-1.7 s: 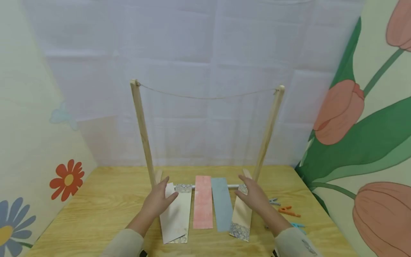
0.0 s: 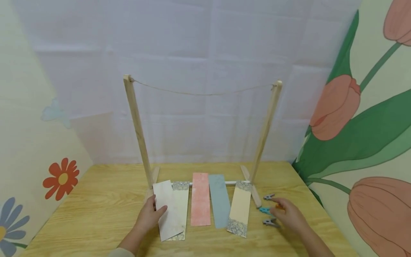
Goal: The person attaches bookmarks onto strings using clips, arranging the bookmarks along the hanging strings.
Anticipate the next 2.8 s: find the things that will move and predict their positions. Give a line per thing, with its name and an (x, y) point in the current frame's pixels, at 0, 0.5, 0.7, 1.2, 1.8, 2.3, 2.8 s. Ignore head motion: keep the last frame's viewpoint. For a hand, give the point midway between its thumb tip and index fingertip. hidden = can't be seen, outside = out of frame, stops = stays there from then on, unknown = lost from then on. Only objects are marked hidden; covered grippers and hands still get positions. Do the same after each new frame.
plain off-white bookmark: (168, 211) (168, 211) (168, 211) (166, 209) (168, 197) (172, 174) (173, 152)
gray clip: (270, 223) (269, 222) (269, 222) (269, 220) (257, 188) (238, 158) (218, 121)
left hand: (153, 201) (152, 202) (151, 202) (149, 200) (150, 185) (154, 161) (154, 140)
right hand: (264, 205) (264, 221) (264, 223) (263, 221) (254, 185) (234, 153) (216, 118)

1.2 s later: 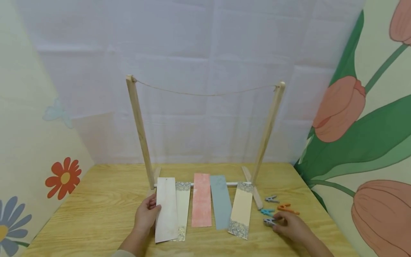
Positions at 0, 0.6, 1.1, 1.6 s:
plain off-white bookmark: (167, 210) (169, 198) (173, 175) (174, 152)
gray clip: (270, 222) (259, 189) (239, 159) (220, 122)
left hand: (150, 200) (152, 186) (155, 162) (156, 140)
right hand: (265, 223) (255, 187) (235, 154) (218, 119)

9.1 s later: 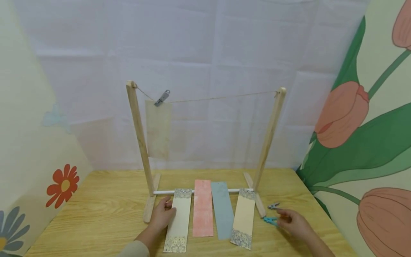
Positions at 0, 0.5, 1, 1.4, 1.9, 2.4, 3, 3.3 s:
cream bookmark with patterned ends: (179, 218) (178, 220) (177, 219) (176, 215) (178, 203) (182, 185) (184, 158) (184, 148)
turquoise clip: (270, 221) (271, 221) (271, 221) (269, 215) (257, 192) (248, 171) (226, 142) (217, 124)
left hand: (165, 203) (166, 204) (164, 203) (163, 197) (165, 185) (167, 169) (166, 144) (166, 134)
right hand: (269, 217) (269, 223) (268, 222) (268, 215) (258, 193) (247, 169) (226, 139) (217, 121)

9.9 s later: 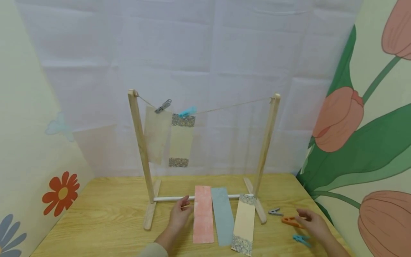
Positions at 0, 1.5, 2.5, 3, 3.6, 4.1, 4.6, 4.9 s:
pink bookmark: (204, 214) (202, 217) (197, 202) (200, 190) (206, 169) (209, 159) (208, 149) (207, 146)
orange clip: (292, 222) (291, 220) (286, 193) (273, 173) (254, 146) (239, 130) (226, 104) (217, 100)
left hand: (183, 202) (187, 207) (182, 193) (185, 181) (191, 162) (192, 151) (192, 142) (191, 141)
right hand: (288, 213) (285, 220) (279, 186) (267, 167) (246, 142) (233, 129) (220, 100) (211, 95)

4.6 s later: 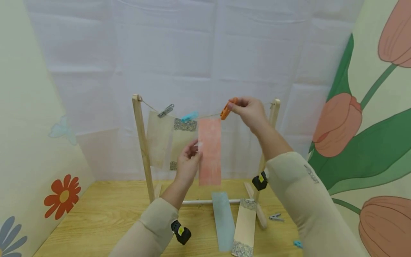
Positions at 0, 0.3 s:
orange clip: (228, 109) (219, 105)
right hand: (222, 105) (212, 100)

